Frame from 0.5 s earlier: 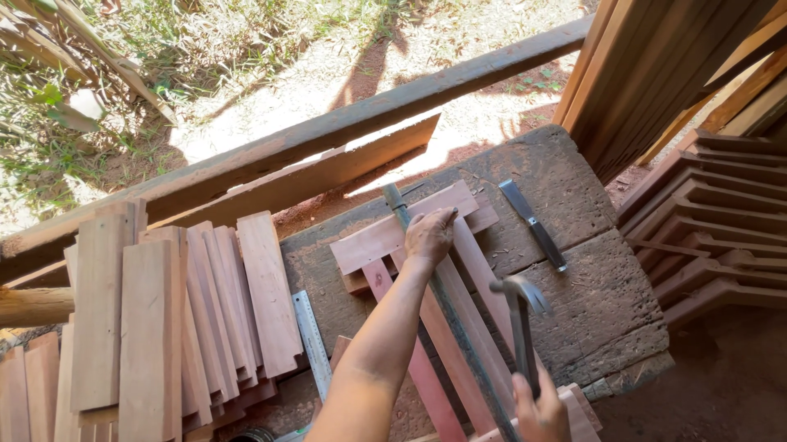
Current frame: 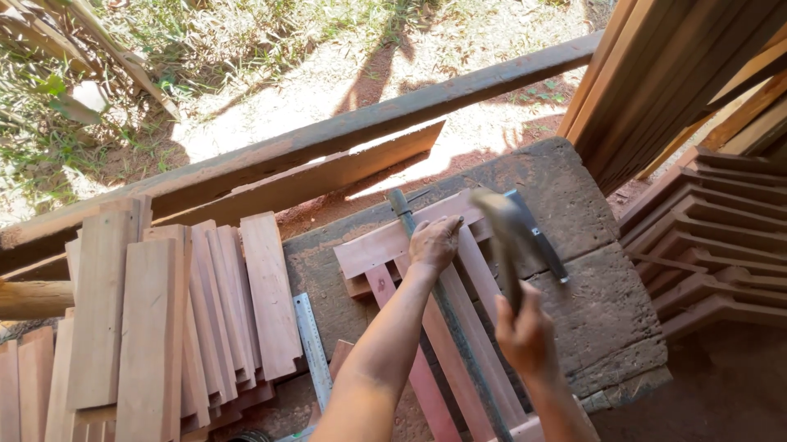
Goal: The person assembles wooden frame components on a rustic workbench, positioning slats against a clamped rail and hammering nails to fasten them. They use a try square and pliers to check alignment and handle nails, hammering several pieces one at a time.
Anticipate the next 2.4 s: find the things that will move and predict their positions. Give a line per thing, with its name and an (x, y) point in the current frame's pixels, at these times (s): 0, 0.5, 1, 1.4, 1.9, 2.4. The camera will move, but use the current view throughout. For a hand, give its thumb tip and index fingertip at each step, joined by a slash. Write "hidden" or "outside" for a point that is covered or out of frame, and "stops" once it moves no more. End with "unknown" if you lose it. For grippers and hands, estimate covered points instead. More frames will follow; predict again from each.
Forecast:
claw hammer with dark handle: (505, 252) (465, 372) outside outside outside outside
left hand: (458, 221)/(460, 215) (443, 212)/(444, 208) (366, 438)/(372, 421) outside outside outside

